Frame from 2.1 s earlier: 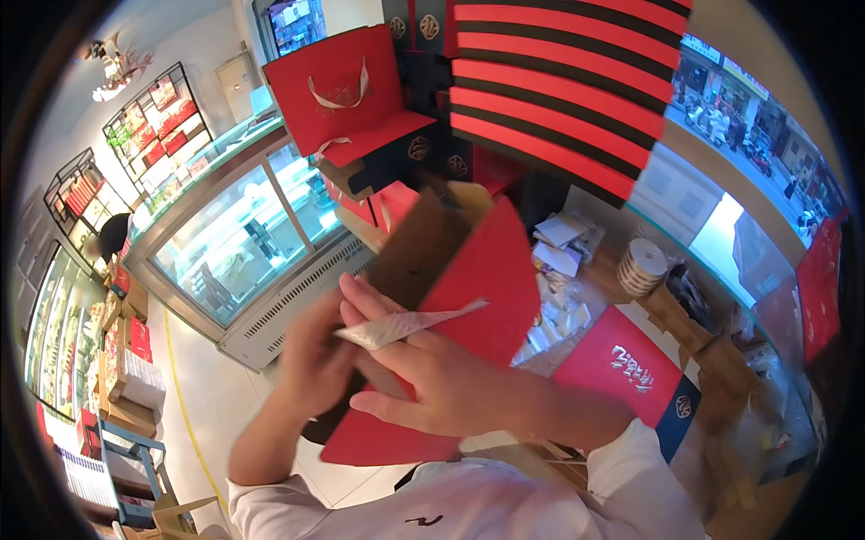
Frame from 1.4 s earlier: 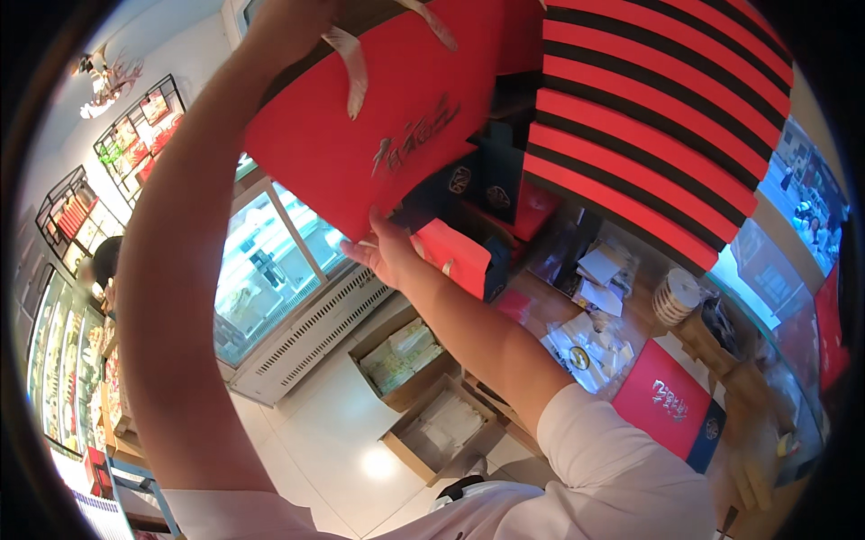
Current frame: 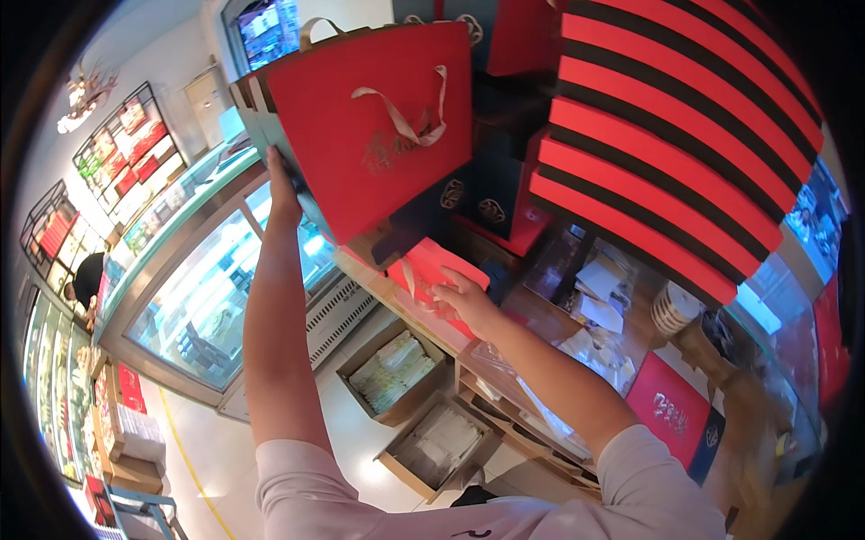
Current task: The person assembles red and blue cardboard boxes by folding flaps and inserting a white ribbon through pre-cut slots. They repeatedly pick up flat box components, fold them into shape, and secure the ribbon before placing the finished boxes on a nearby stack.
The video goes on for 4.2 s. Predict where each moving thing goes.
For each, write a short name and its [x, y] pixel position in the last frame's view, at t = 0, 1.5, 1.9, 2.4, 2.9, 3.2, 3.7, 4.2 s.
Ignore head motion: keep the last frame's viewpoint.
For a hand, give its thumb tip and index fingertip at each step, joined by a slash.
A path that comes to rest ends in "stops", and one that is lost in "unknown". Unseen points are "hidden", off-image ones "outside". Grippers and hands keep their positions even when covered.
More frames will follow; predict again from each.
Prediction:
red and blue gift box with ribbon handles: [372, 132] [583, 239] stops
red and blue gift box: [673, 416] [673, 416] [663, 423] [675, 432] [676, 441] [671, 441] [658, 449] [678, 453]
left hand: [259, 149]/[274, 149] [608, 521]/[618, 510] [636, 474]/[646, 446] [649, 491]/[667, 469] [667, 481]/[675, 464] [607, 415]/[604, 396] [613, 420]/[608, 418] [633, 412]/[629, 408]
right hand: [431, 286]/[437, 270] [667, 452]/[659, 443] [690, 484]/[694, 480] [700, 481]/[695, 482] [698, 492]/[699, 483] [691, 497]/[696, 490] [691, 494]/[697, 492] [728, 495]/[725, 486]

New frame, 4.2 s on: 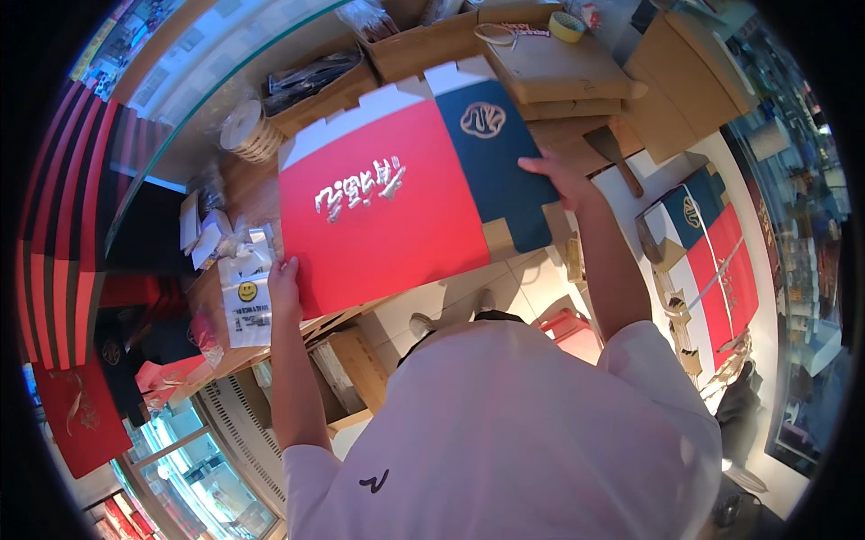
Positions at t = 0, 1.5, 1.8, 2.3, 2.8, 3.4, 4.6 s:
red and blue gift box: [406, 196] [346, 229] [292, 240] [322, 211] [347, 207] [432, 177] [376, 194]
left hand: [294, 255]/[295, 251] [331, 344]/[319, 277] [231, 296]/[218, 261] [218, 258]/[196, 223] [275, 252]/[248, 190] [366, 253]/[340, 209] [348, 305]/[308, 251]
right hand: [523, 159]/[513, 150] [353, 245]/[301, 131] [305, 224]/[228, 188] [315, 243]/[269, 209] [413, 128]/[414, 117] [530, 159]/[523, 157] [486, 231]/[463, 166]

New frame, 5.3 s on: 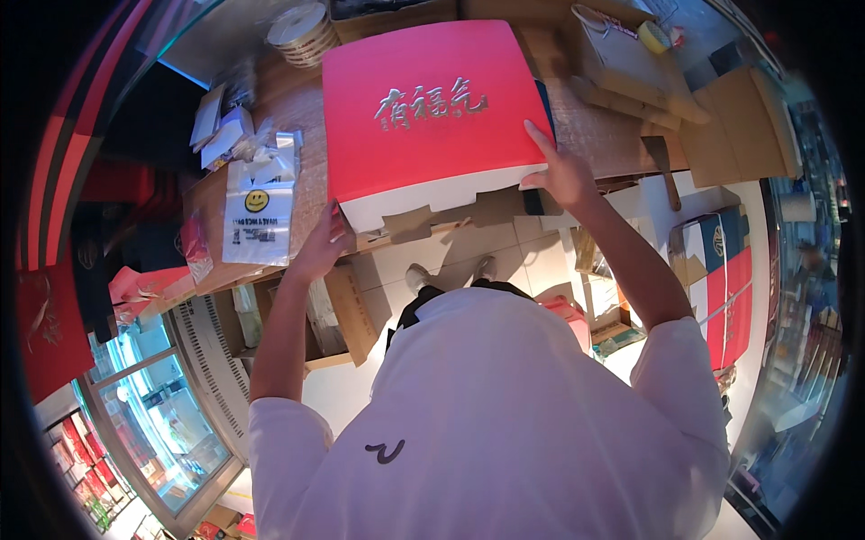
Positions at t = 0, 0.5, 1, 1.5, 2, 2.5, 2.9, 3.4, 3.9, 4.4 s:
red and blue gift box: [432, 124] [424, 118] [425, 119] [423, 114] [431, 117] [427, 95] [431, 102] [429, 101] [442, 106] [443, 135]
left hand: [350, 238]/[338, 196] [361, 180]/[326, 148] [343, 211]/[337, 186] [353, 186]/[332, 183] [361, 230]/[337, 184] [377, 159]/[324, 159] [384, 156]/[338, 161] [384, 158]/[343, 163] [326, 136]/[338, 142] [377, 219]/[331, 189]
right hand: [530, 184]/[531, 125] [516, 157]/[534, 113] [546, 178]/[538, 140] [513, 157]/[532, 151] [533, 197]/[551, 155] [507, 130]/[546, 110] [497, 132]/[551, 119] [489, 137]/[540, 127] [559, 88]/[545, 99] [544, 170]/[549, 146]

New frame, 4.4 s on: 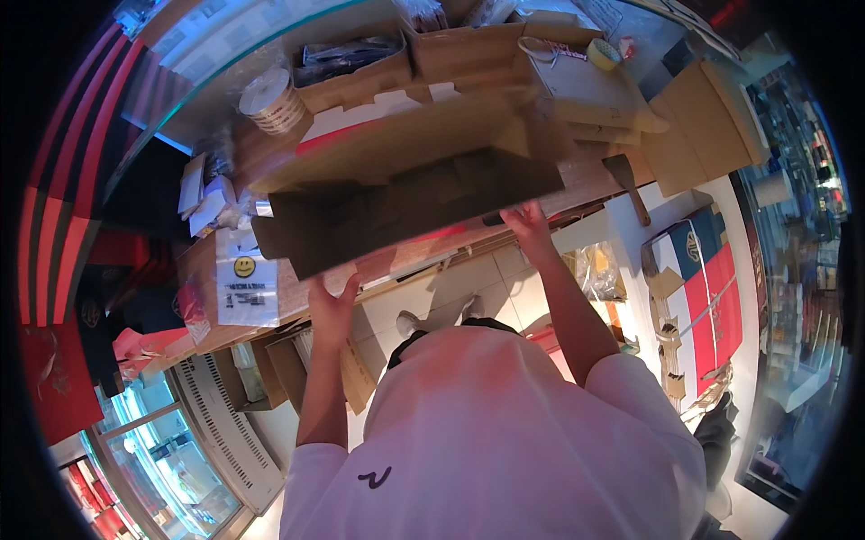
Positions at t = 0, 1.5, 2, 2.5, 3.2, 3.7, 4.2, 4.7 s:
red and blue gift box: [412, 189] [435, 142] [427, 141] stops
white ribbon handle: hidden hidden hidden [693, 413] [720, 412] [762, 453] [678, 275] [475, 256]
white ribbon handle: hidden hidden hidden [693, 413] [720, 412] [762, 453] [674, 276] [464, 247]
left hand: [353, 279]/[310, 254] [386, 172]/[366, 143] [365, 152]/[354, 117] [366, 154]/[353, 120] [419, 171]/[402, 136] [410, 155]/[397, 120] [628, 354]/[637, 253] [438, 242]/[446, 211]
right hand: [507, 214]/[509, 189] [718, 341]/[730, 338] [687, 408]/[684, 412] [698, 413]/[695, 416] [719, 419]/[716, 419] [804, 439]/[805, 436] [719, 266]/[724, 234] [522, 247]/[506, 222]

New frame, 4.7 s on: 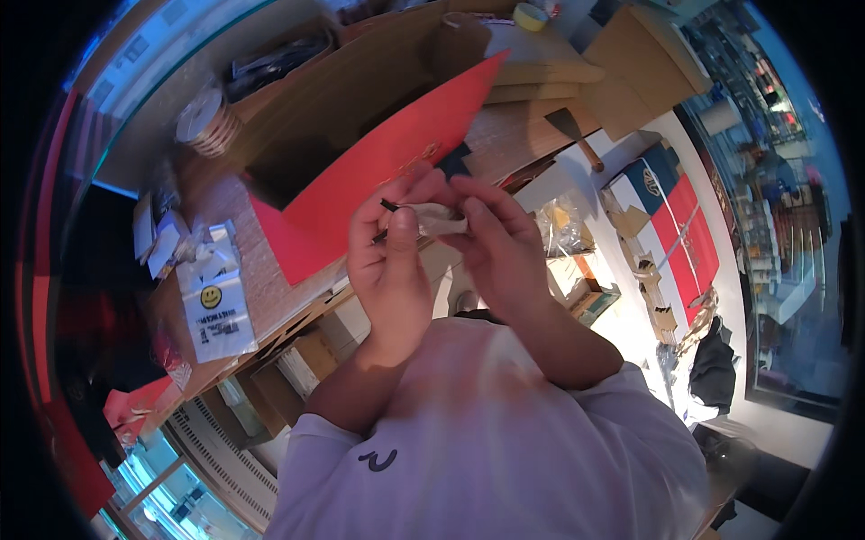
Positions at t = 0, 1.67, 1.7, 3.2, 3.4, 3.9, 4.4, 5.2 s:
red and blue gift box: [365, 128] [342, 148] [342, 147] [340, 147] [345, 149] [312, 158] [295, 160] [349, 155]
white ribbon handle: [435, 223] [408, 161] [408, 160] [407, 175] [411, 169] [382, 183] [358, 181] [457, 224]
left hand: [394, 216]/[396, 184] [376, 173]/[370, 172] [376, 173]/[370, 172] [372, 210]/[371, 190] [377, 213]/[375, 192] [351, 212]/[349, 189] [286, 185]/[277, 179] [265, 225]/[242, 226]
right hand: [480, 204]/[458, 184] [380, 177]/[385, 170] [379, 176]/[385, 170] [384, 189]/[380, 190] [379, 189]/[378, 186] [378, 209]/[377, 204] [352, 201]/[341, 199] [594, 210]/[591, 206]

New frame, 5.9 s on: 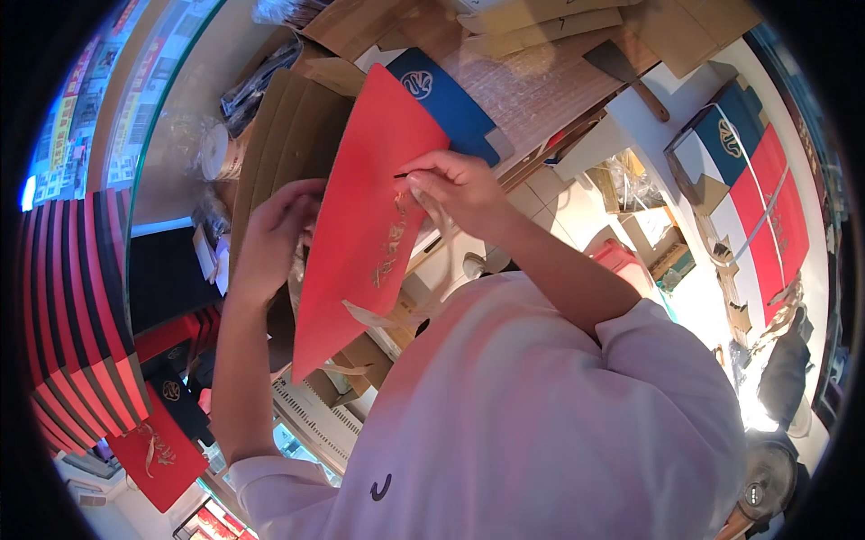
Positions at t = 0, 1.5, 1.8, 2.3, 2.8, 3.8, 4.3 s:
red and blue gift box: [338, 216] [344, 207] [317, 158] [301, 162] [301, 162] [329, 168] [323, 166]
white ribbon handle: [430, 250] [432, 271] [369, 267] [371, 252] [371, 252] hidden hidden
white ribbon handle: [296, 270] hidden hidden [154, 316] [366, 444] [382, 179] [375, 182]
left hand: [307, 200]/[319, 188] [342, 211]/[335, 198] [297, 235]/[293, 220] [113, 399]/[81, 344] [309, 480]/[157, 318] [292, 164]/[326, 171] [349, 209]/[353, 194]
right hand: [414, 179]/[406, 170] [415, 181]/[411, 198] [526, 179]/[502, 177] [420, 244]/[392, 171] [425, 489]/[370, 476] [377, 184]/[372, 177] [367, 188]/[369, 183]

